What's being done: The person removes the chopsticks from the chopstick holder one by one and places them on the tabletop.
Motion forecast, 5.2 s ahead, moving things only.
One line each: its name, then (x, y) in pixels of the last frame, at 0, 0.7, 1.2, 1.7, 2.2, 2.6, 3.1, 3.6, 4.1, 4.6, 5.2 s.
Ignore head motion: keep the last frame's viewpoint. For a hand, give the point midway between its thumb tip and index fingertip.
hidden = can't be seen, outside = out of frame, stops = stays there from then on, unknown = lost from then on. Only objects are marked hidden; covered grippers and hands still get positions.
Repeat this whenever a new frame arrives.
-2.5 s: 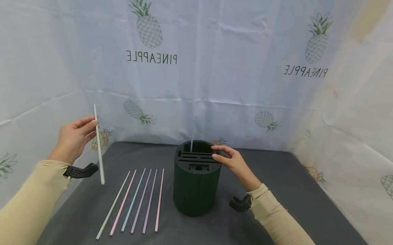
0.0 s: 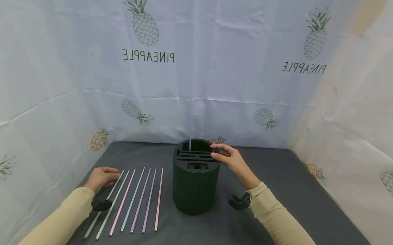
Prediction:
light blue chopstick: (190, 144) (190, 144) (190, 144) (190, 143) (181, 121) (132, 107) (98, 152) (94, 187) (96, 198) (97, 202) (98, 204)
left hand: (116, 175) (172, 122) (189, 131) (190, 133) (174, 101) (121, 80) (94, 130) (98, 164) (105, 178) (106, 183) (107, 184)

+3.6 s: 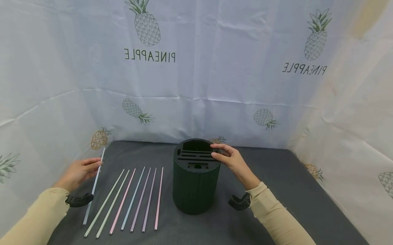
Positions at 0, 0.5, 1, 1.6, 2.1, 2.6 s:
light blue chopstick: (95, 185) (96, 196) (98, 200) stops
left hand: (99, 163) (106, 177) (106, 181) stops

